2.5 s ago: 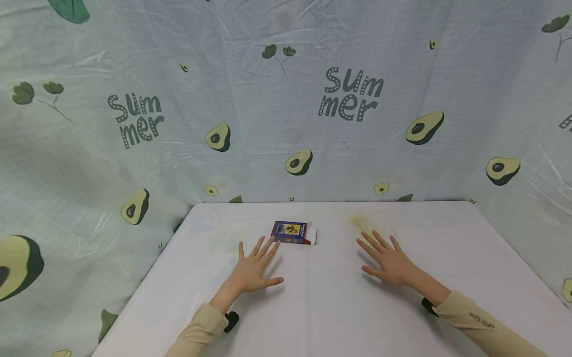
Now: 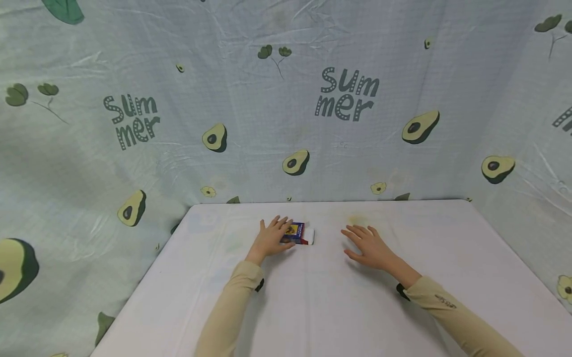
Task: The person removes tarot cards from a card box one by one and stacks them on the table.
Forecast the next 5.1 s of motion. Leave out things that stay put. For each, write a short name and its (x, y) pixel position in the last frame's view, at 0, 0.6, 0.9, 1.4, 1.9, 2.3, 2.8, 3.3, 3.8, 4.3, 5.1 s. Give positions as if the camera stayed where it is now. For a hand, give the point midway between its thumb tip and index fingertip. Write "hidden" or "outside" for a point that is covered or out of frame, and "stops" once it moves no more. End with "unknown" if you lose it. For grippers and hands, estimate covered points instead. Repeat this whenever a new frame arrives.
purple tarot card box: (290, 233) (291, 233) (292, 234) (294, 236) (294, 236) (296, 236) (299, 240) (301, 247) (302, 253) (301, 261) (303, 269)
left hand: (290, 232) (291, 233) (292, 235) (294, 237) (294, 237) (295, 238) (297, 241) (300, 248) (301, 254) (300, 263) (303, 270)
right hand: (339, 241) (339, 240) (339, 241) (340, 241) (341, 241) (339, 241) (339, 242) (335, 244) (330, 244) (329, 247) (320, 262)

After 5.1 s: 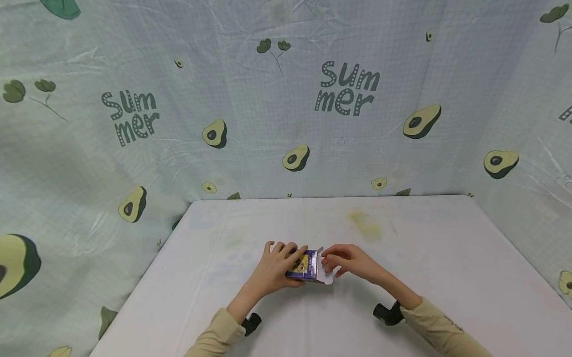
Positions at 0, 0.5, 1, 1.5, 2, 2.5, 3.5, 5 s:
right hand: (320, 258) (317, 263) (317, 267) (316, 269) (316, 269) (317, 270) (322, 270) (335, 266)

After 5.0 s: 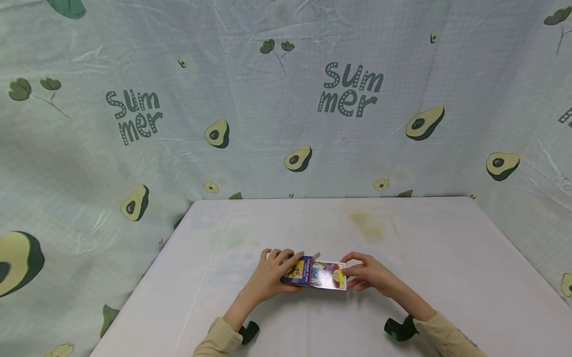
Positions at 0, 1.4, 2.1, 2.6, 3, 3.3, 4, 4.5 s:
purple tarot card box: (297, 270) (290, 267) (285, 265) (280, 266) (278, 267) (279, 267) (281, 266) (284, 263)
tarot card with purple and yellow picture: (325, 275) (336, 267) (341, 262) (340, 260) (338, 253) (338, 249) (339, 240) (337, 242)
left hand: (299, 272) (291, 268) (286, 266) (281, 267) (280, 267) unknown
right hand: (338, 266) (353, 260) (358, 257) (358, 259) (352, 260) (349, 258) (346, 249) (344, 249)

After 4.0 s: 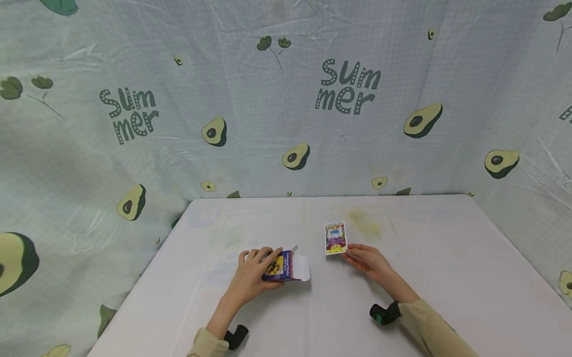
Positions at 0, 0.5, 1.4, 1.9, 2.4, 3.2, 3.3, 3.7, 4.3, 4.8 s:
purple tarot card box: (278, 266) (281, 262) (283, 263) (281, 263) (282, 263) (288, 264) (289, 264) (293, 265) (297, 267) (299, 269)
left hand: (279, 267) (283, 264) (284, 264) (283, 264) (284, 265) (291, 266) (292, 266) (295, 266) (300, 268) (302, 270)
right hand: (344, 248) (342, 247) (343, 249) (345, 250) (343, 248) (328, 253) (327, 254) (322, 258) (317, 263) (314, 266)

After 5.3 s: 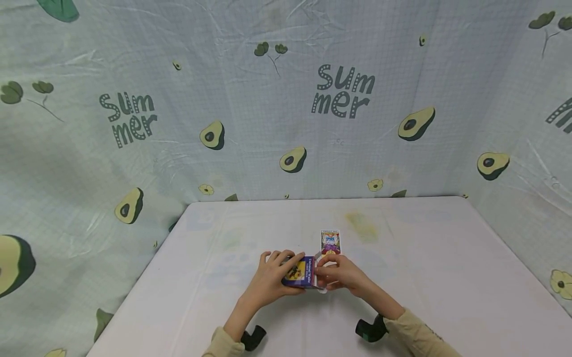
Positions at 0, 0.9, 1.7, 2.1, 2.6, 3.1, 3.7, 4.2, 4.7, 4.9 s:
tarot card with red-robed figure: hidden hidden (318, 276) (318, 277) (319, 275) (321, 274) (323, 274) (325, 273) stops
right hand: (310, 268) (313, 270) (315, 269) (317, 267) (319, 265) (324, 263) (330, 262) (335, 262) (339, 260) (341, 259)

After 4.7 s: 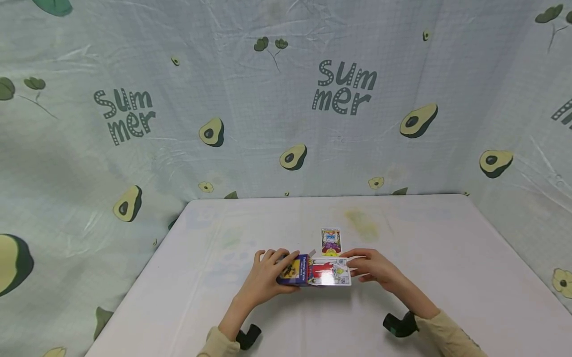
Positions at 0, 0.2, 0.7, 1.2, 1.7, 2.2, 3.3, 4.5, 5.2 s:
tarot card with red-robed figure: (328, 271) (330, 271) (334, 268) (335, 260) (337, 251) (340, 239) (340, 230) (336, 234) (334, 239)
right hand: (339, 259) (341, 258) (347, 255) (351, 251) (355, 249) (355, 245) (352, 238) (345, 242) (341, 245)

